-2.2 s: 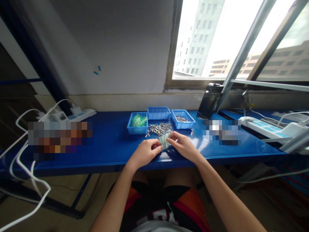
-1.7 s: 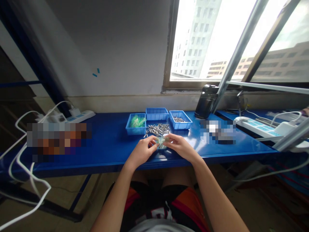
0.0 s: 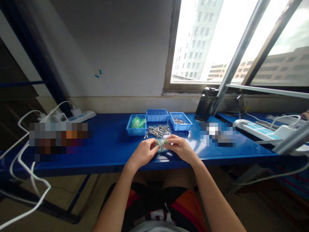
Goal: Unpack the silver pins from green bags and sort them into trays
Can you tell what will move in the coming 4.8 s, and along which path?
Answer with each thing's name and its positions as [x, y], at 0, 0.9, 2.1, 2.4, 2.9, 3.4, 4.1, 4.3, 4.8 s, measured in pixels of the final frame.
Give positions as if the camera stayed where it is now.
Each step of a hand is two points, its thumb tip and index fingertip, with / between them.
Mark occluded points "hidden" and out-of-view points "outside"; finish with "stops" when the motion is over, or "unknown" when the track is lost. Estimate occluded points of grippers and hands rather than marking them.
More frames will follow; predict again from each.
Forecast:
left hand: [159, 146]/[159, 149] [158, 142]/[159, 147] [159, 143]/[159, 147] [158, 144]/[158, 136] [158, 144]/[162, 141] [156, 146]/[162, 143] [158, 142]/[159, 147] stops
right hand: [163, 145]/[162, 147] [165, 142]/[168, 148] [166, 141]/[169, 148] [166, 141]/[169, 147] [166, 141]/[167, 135] [170, 141]/[163, 140] [166, 141]/[167, 148] stops

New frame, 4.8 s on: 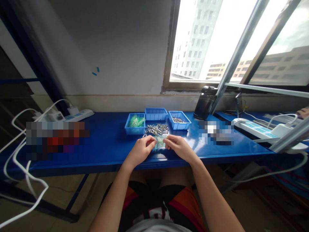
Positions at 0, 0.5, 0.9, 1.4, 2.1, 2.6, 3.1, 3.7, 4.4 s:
small translucent green bag: [160, 142] [160, 142] [160, 142] [158, 138] [160, 143] [159, 141] [159, 140] [157, 136] [159, 140]
left hand: [157, 141]/[158, 145] [156, 141]/[158, 145] [157, 143]/[158, 146] [160, 146]/[163, 146] [157, 142]/[159, 144] [156, 143]/[157, 140] [158, 144]/[159, 142] [161, 148]/[167, 144] [157, 143]/[156, 140]
right hand: [164, 140]/[166, 147] [164, 140]/[166, 147] [164, 140]/[165, 145] [160, 148]/[160, 141] [165, 141]/[161, 140] [165, 141]/[162, 142] [162, 145]/[160, 145] [162, 143]/[159, 143] [164, 141]/[164, 146]

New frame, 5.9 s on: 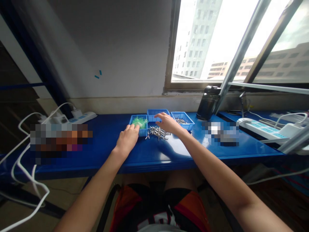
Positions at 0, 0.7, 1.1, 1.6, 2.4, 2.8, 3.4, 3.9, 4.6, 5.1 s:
blue tray of green bags: [139, 124] [121, 108] [143, 104] [160, 108] [161, 114] [159, 115] stops
nearly empty blue tray: [157, 115] [142, 118] [141, 124] [147, 127] [147, 127] [147, 127] [147, 127] [138, 124] stops
blue tray of silver pins: [182, 121] [182, 121] [182, 121] [182, 121] [182, 123] [181, 125] [181, 126] [181, 127] [184, 125] [184, 125]
left hand: [138, 134]/[138, 131] [121, 113]/[121, 114] [140, 107]/[141, 108] [153, 111]/[156, 111] [159, 118]/[155, 114] [150, 117]/[154, 115] [156, 113]/[157, 111] [144, 131]/[145, 131] [149, 141]/[151, 144] [147, 140]/[148, 140]
right hand: [157, 123]/[154, 119] [148, 119]/[145, 120] [152, 124]/[145, 127] [173, 116]/[168, 115] [176, 123]/[174, 121] [175, 124]/[173, 123] [173, 121]/[174, 122] [172, 121]/[173, 121] [159, 144]/[157, 141] [159, 144]/[156, 140]

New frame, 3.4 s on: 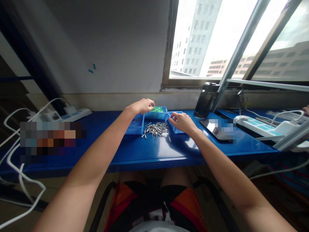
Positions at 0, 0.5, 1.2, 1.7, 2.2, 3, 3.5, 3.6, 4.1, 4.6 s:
left hand: [153, 110]/[154, 108] [140, 128]/[141, 129] [144, 139]/[147, 142] [143, 138]/[144, 138] [147, 136]/[147, 139] [150, 142]/[152, 145] [156, 144]/[157, 144] [156, 145]/[157, 146] [155, 144]/[159, 144] [155, 144]/[157, 146]
right hand: [169, 119]/[170, 119] [169, 118]/[170, 119] [155, 142]/[153, 139] [154, 141]/[152, 138] [154, 142]/[150, 139] [158, 141]/[155, 140] [164, 142]/[163, 146] [163, 143]/[162, 146] [158, 146]/[157, 148] [160, 142]/[159, 146]

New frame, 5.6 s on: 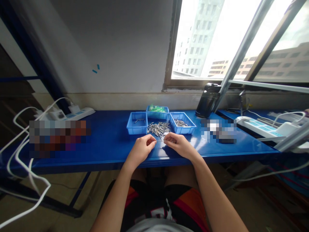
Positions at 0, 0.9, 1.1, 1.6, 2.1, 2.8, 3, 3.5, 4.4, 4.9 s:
silver pin: [163, 140] [162, 141] [163, 140] [161, 144] [161, 143] [160, 139] [160, 139] [161, 142] [168, 129] hidden
right hand: [165, 141]/[164, 143] [165, 139]/[164, 142] [165, 139]/[164, 141] [161, 146]/[160, 148] [163, 143]/[162, 145] [165, 140]/[165, 143] [164, 141]/[164, 143] [162, 144]/[163, 146] [171, 129]/[169, 130] [175, 125]/[174, 125]

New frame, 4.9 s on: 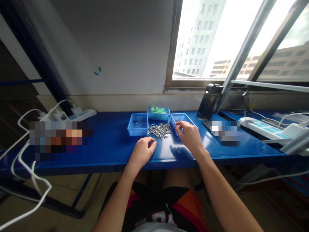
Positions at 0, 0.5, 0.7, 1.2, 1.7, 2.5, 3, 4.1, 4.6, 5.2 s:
left hand: [156, 142]/[157, 144] [156, 141]/[157, 144] [156, 141]/[157, 144] [157, 143]/[160, 143] [158, 143]/[161, 147] [159, 148]/[160, 149] [160, 147]/[162, 150] [157, 144]/[159, 148] [158, 146]/[162, 145] [157, 147]/[158, 149]
right hand: [176, 126]/[175, 127] [164, 138]/[164, 141] [167, 137]/[166, 140] [165, 143]/[165, 147] [164, 144]/[165, 146] [163, 146]/[162, 149] [163, 146]/[164, 148] [165, 144]/[164, 146] [163, 147]/[163, 149] [166, 142]/[164, 143]

